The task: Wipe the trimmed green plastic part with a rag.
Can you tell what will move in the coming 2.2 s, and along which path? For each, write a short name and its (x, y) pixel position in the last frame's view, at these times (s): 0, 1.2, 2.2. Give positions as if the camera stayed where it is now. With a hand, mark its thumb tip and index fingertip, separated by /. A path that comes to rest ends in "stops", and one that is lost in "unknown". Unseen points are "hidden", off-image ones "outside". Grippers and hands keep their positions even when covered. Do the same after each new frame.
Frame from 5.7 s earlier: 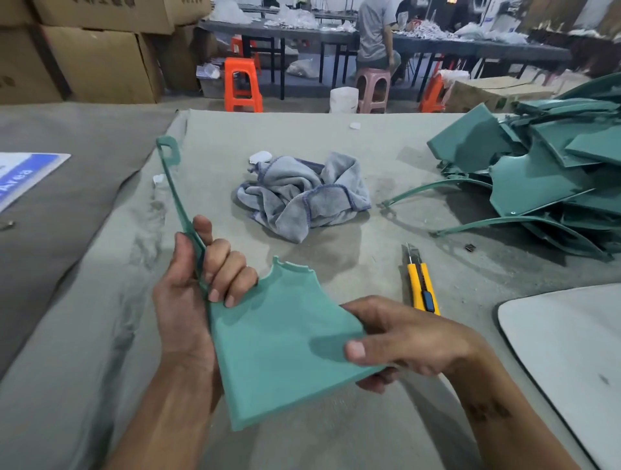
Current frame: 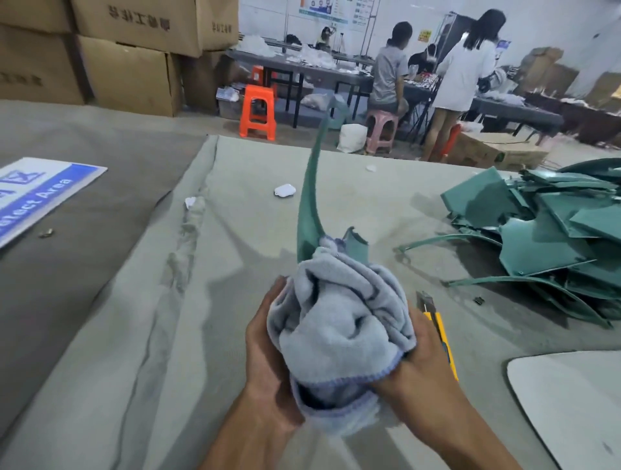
green plastic part with curved arm: (325, 242) (347, 306) (320, 288)
grey rag: (340, 329) (568, 71) (341, 227)
left hand: (289, 303)/(310, 295) (332, 324)/(341, 303) (301, 309)/(302, 287)
right hand: (359, 320)/(357, 270) (529, 109)/(514, 96) (360, 227)/(372, 196)

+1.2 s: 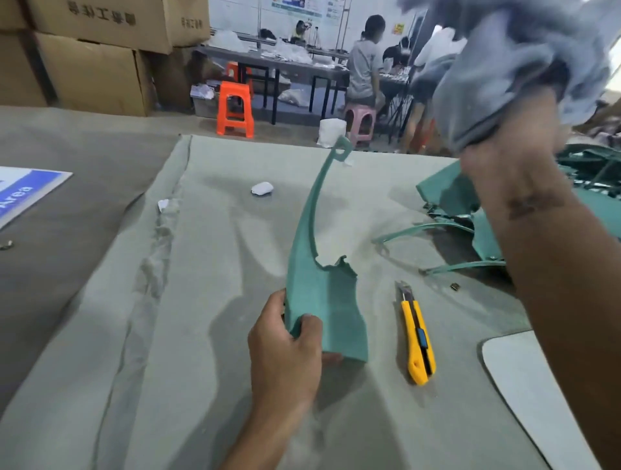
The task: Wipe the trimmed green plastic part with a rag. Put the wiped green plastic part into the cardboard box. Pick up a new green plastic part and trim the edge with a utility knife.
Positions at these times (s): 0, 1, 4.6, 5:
green plastic part with curved arm: (322, 300) (296, 285) hidden hidden
grey rag: (519, 63) (317, 223) (328, 230) (328, 230)
left hand: (309, 319)/(316, 298) (278, 306)/(278, 284) unknown
right hand: (485, 100)/(471, 88) (335, 222)/(345, 191) unknown

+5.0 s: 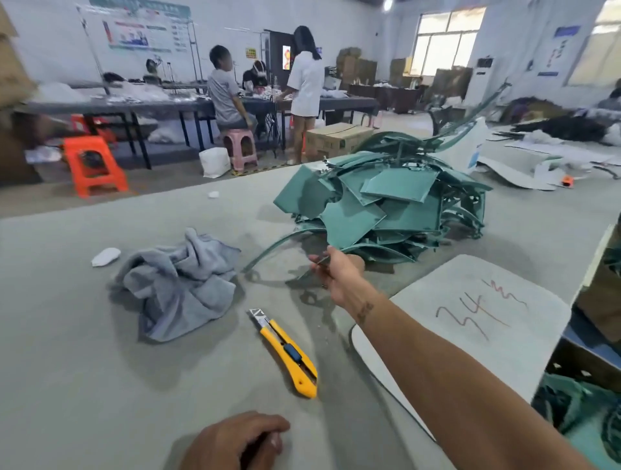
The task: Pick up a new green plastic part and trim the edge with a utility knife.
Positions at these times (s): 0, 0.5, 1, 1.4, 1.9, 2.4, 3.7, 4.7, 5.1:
green plastic part with curved arm: (400, 184) (401, 184) (413, 157) (354, 239) (284, 334) (173, 333) (191, 331) (204, 316) (175, 323)
yellow utility knife: (287, 353) (287, 353) (287, 353) (287, 353) (287, 353) (291, 339) (285, 316) (196, 350) (194, 355)
left hand: (276, 438)/(291, 437) (271, 426)/(290, 445) (286, 438)/(296, 448) (286, 415)/(288, 382) (229, 392)/(220, 369) (102, 390)/(90, 370) (139, 387)/(105, 359) (177, 401)/(136, 328) (112, 397)/(109, 347)
right hand: (324, 250)/(320, 259) (422, 194)/(413, 205) (444, 177)/(437, 179) (367, 267)/(366, 277) outside (275, 352)/(290, 325) (296, 322)/(299, 329) (159, 357)/(178, 377) (179, 373)/(192, 360)

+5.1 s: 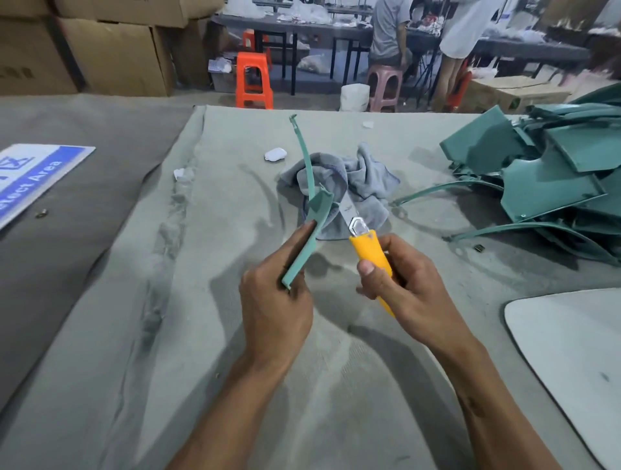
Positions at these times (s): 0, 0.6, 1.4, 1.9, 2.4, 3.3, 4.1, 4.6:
green plastic part with curved arm: (312, 231) (311, 232) (320, 245) (330, 235) (330, 245) (342, 237) (301, 229) (328, 234)
yellow utility knife: (371, 254) (367, 273) (365, 281) (395, 241) (387, 258) (383, 270) (339, 263) (374, 267)
left hand: (294, 260)/(304, 218) (303, 250)/(303, 233) (322, 256)/(329, 268) (311, 263)/(318, 237) (304, 271)/(323, 236) (311, 279)/(336, 227) (299, 244)/(295, 256) (303, 264)/(320, 229)
right hand: (358, 263)/(363, 258) (377, 252)/(340, 255) (376, 259)/(353, 274) (412, 236)/(388, 238) (406, 249)/(381, 241) (383, 237)/(355, 264) (344, 254)/(331, 259) (371, 239)/(357, 269)

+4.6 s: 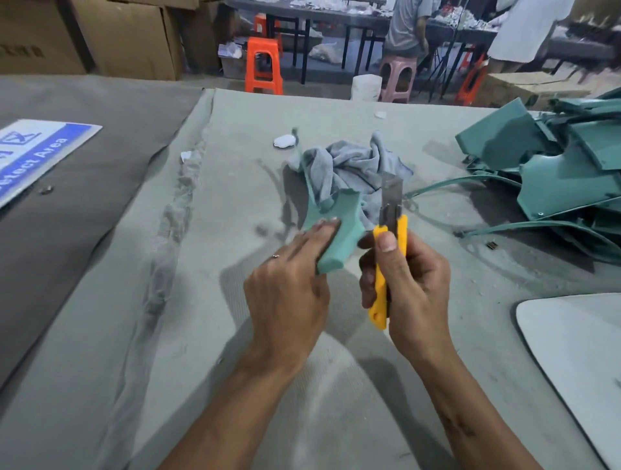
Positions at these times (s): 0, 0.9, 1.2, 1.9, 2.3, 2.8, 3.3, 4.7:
green plastic part with curved arm: (338, 223) (339, 210) (353, 211) (354, 215) (346, 215) (368, 229) (340, 227) (327, 248)
yellow utility knife: (388, 257) (444, 245) (330, 278) (360, 258) (408, 234) (434, 232) (434, 257) (406, 230)
left hand: (311, 253)/(329, 217) (311, 233)/(310, 217) (324, 245)/(325, 232) (325, 235)/(312, 255) (322, 239)/(305, 262) (322, 249)/(331, 232) (305, 246)/(272, 178) (324, 249)/(327, 230)
right hand: (385, 229)/(367, 260) (453, 211)/(423, 228) (337, 275)/(325, 269) (365, 256)/(355, 260) (410, 228)/(394, 245) (438, 223)/(412, 243) (398, 233)/(418, 250) (405, 226)/(403, 243)

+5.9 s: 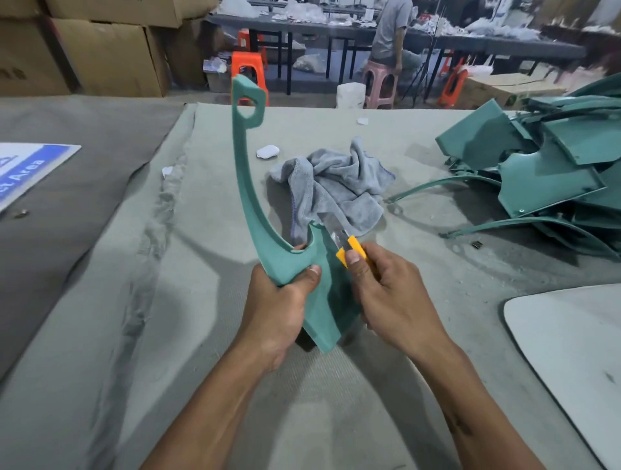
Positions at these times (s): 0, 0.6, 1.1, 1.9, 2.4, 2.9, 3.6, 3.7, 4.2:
green plastic part with curved arm: (315, 271) (317, 284) (316, 286) (295, 254) (300, 257) (323, 297) (317, 302) (335, 275) (295, 241)
yellow utility knife: (349, 251) (362, 262) (365, 257) (318, 268) (330, 262) (403, 230) (408, 245) (430, 245) (384, 242)
left hand: (320, 266)/(325, 243) (321, 273)/(323, 263) (323, 276)/(326, 257) (314, 262)/(312, 258) (310, 264)/(310, 268) (320, 300)/(329, 282) (287, 236)/(341, 278) (264, 220)/(352, 268) (295, 270)/(299, 245)
right hand: (351, 244)/(352, 271) (358, 258)/(351, 270) (363, 253)/(353, 255) (321, 266)/(322, 288) (328, 261)/(331, 275) (391, 225)/(393, 244) (365, 238)/(378, 266) (394, 230)/(401, 257) (389, 242)/(380, 254)

